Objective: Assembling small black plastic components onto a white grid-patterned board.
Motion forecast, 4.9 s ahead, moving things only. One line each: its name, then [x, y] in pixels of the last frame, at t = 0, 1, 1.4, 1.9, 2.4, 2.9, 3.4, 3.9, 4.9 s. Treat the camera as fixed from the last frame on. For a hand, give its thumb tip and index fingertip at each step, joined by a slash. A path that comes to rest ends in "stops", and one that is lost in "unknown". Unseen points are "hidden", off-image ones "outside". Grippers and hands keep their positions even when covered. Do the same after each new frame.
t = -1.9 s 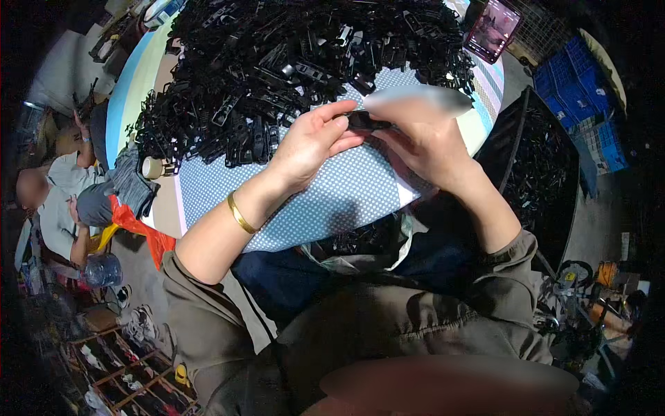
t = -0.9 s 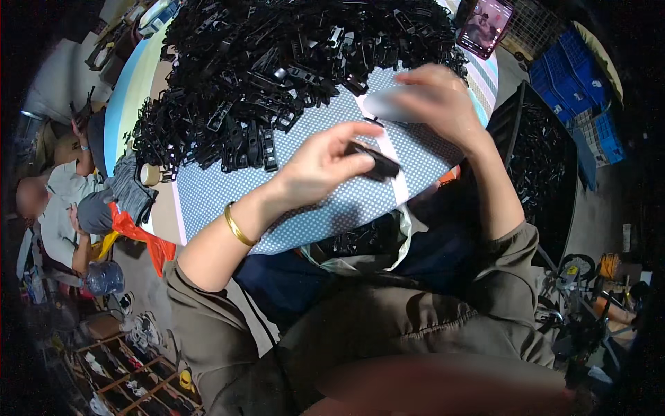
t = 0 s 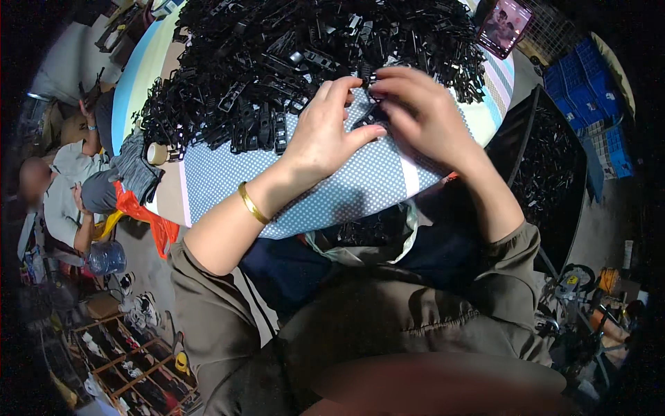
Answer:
black plastic buckle clip: hidden [350, 123] [351, 134] [360, 118] [361, 115] [365, 115] [367, 115] [361, 97] hidden
left hand: [380, 132]/[361, 90] [338, 134]/[341, 116] [335, 146]/[334, 120] [360, 130]/[357, 114] [350, 111]/[366, 101] [356, 108]/[368, 99] [358, 113]/[366, 101] [339, 94]/[353, 88] [348, 103]/[357, 85]
right hand: [390, 106]/[382, 87] [389, 105]/[388, 94] [404, 115]/[403, 95] [396, 124]/[392, 109] [386, 131]/[377, 117] [383, 116]/[378, 101] [379, 48]/[394, 48] [397, 98]/[401, 87] [375, 97]/[389, 105]

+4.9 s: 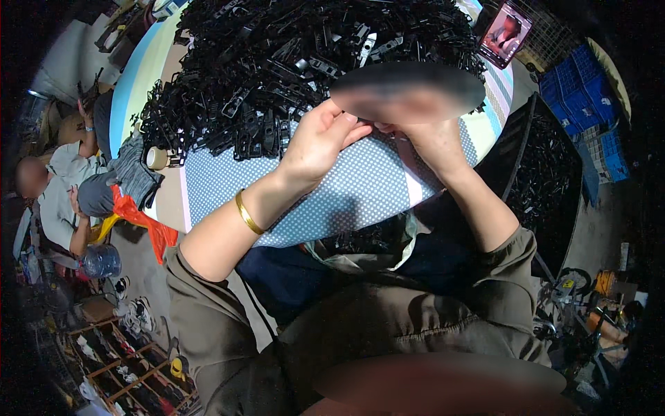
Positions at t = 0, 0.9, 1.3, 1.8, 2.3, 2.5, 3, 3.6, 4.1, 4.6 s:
black plastic buckle clip: hidden [358, 111] [365, 117] [392, 205] stops
black plastic buckle clip: hidden hidden hidden hidden hidden hidden [319, 92] [353, 116] [352, 118] [374, 144]
left hand: [352, 113]/[360, 94] [354, 113]/[355, 90] [363, 121]/[368, 91] [286, 165]/[253, 104] [352, 120]/[335, 81] [335, 118]/[331, 91] [332, 105]/[327, 81] [354, 127]/[360, 102] [348, 119]/[365, 103] [363, 137]/[372, 120]
right hand: [379, 107]/[392, 115] [385, 109]/[383, 86] [385, 123]/[377, 106] [399, 191]/[389, 172] [408, 100]/[404, 90] [409, 105]/[406, 95] [405, 114]/[396, 88] [385, 127]/[382, 115] [373, 140]/[365, 127] [392, 80]/[405, 65]

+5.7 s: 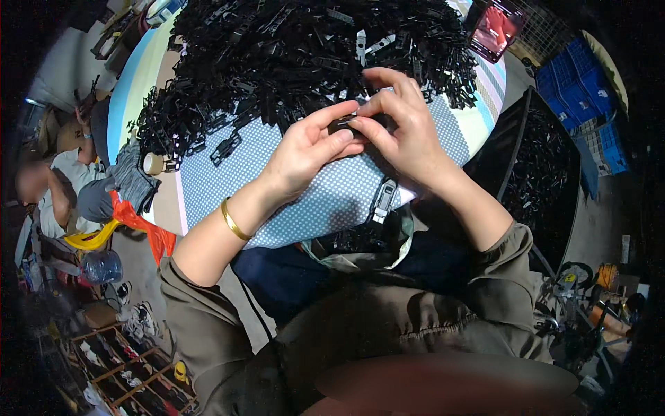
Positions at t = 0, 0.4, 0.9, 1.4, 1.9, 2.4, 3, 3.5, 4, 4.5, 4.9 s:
black plastic buckle clip: [345, 123] [350, 131] [362, 181] stops
black plastic buckle clip: hidden hidden [340, 116] [345, 110] [343, 132] [348, 119] [339, 122] [347, 119] [360, 129] [354, 114] [351, 121]
left hand: [346, 132]/[353, 108] [344, 133]/[352, 100] [322, 117]/[333, 89] [341, 120]/[346, 96] [335, 142]/[338, 121] [342, 130]/[343, 112] [340, 123]/[346, 106] [338, 120]/[344, 100] [345, 125]/[355, 111] [330, 113]/[340, 99] [339, 122]/[343, 104]
right hand: [360, 121]/[369, 111] [367, 142]/[359, 123] [380, 180]/[376, 163] [423, 107]/[416, 91] [392, 116]/[385, 102] [387, 120]/[383, 95] [356, 138]/[352, 113] [364, 124]/[362, 110] [367, 90]/[381, 84] [380, 126]/[373, 99] [375, 135]/[366, 110]

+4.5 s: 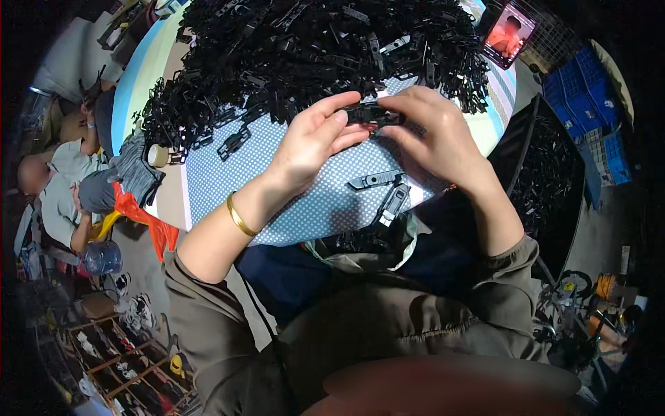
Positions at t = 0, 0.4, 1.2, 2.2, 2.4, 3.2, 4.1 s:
black plastic buckle clip: [368, 113] [364, 121] [356, 123] [371, 166] stops
black plastic buckle clip: hidden hidden hidden [346, 121] [351, 116] [351, 116] [346, 105]
small black plastic frame: hidden hidden hidden hidden [382, 92] [388, 127] [393, 122]
left hand: [343, 111]/[353, 98] [352, 121]/[357, 103] [355, 124]/[355, 101] [334, 133]/[348, 110] [339, 127]/[350, 103] [351, 115]/[350, 93] [333, 100]/[340, 91]
right hand: [393, 126]/[388, 99] [388, 136]/[381, 110] [372, 132]/[366, 107] [400, 94]/[397, 75] [383, 100]/[375, 72] [388, 106]/[388, 83] [462, 98]/[470, 85]

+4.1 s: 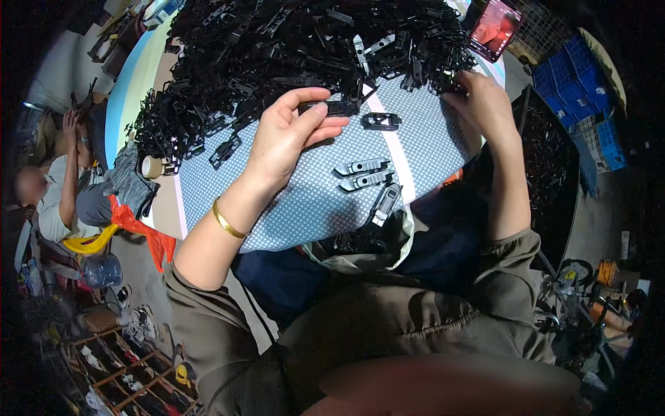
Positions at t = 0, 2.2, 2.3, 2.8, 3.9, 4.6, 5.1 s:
black plastic buckle clip: [332, 108] [348, 121] [348, 121] [350, 113] [351, 113] [339, 112] [352, 128]
left hand: [320, 104]/[326, 94] [331, 114]/[350, 105] [331, 115]/[349, 106] [331, 109]/[348, 94] [334, 118]/[342, 91] [340, 124]/[332, 93] [343, 133]/[348, 99]
right hand: [450, 93]/[458, 80] [368, 127]/[365, 116] [366, 129]/[363, 118] [369, 129]/[354, 108] [367, 112]/[373, 125] [359, 114]/[351, 122] [369, 138]/[362, 120]

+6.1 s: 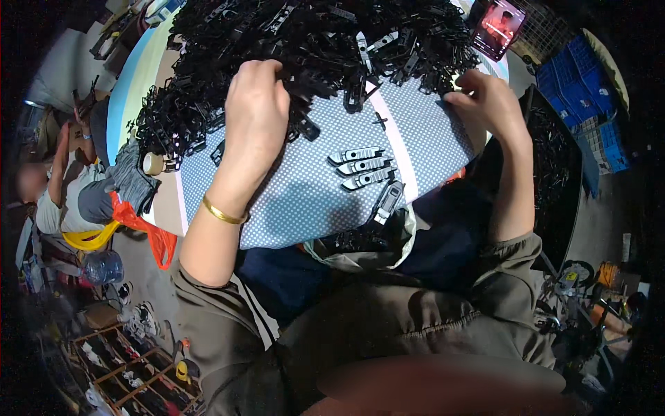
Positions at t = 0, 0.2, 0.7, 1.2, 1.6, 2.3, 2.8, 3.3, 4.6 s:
black plastic buckle clip: [284, 76] [297, 80] [340, 111] [353, 106] [357, 110] [347, 112] [362, 115] [349, 107] [349, 109]
left hand: [279, 83]/[278, 67] [292, 87]/[290, 75] [333, 110]/[340, 100] [330, 102]/[341, 94] [337, 108]/[348, 96] [343, 111]/[346, 91] [346, 111]/[353, 93] [330, 103]/[344, 91] [335, 111]/[343, 91]
right hand: [455, 93]/[464, 86] [447, 101]/[450, 93] [438, 99]/[433, 87] [430, 90]/[427, 67] [379, 114]/[375, 83] [375, 122]/[376, 100] [393, 63]/[385, 51] [386, 87]/[380, 55] [368, 125]/[356, 98]

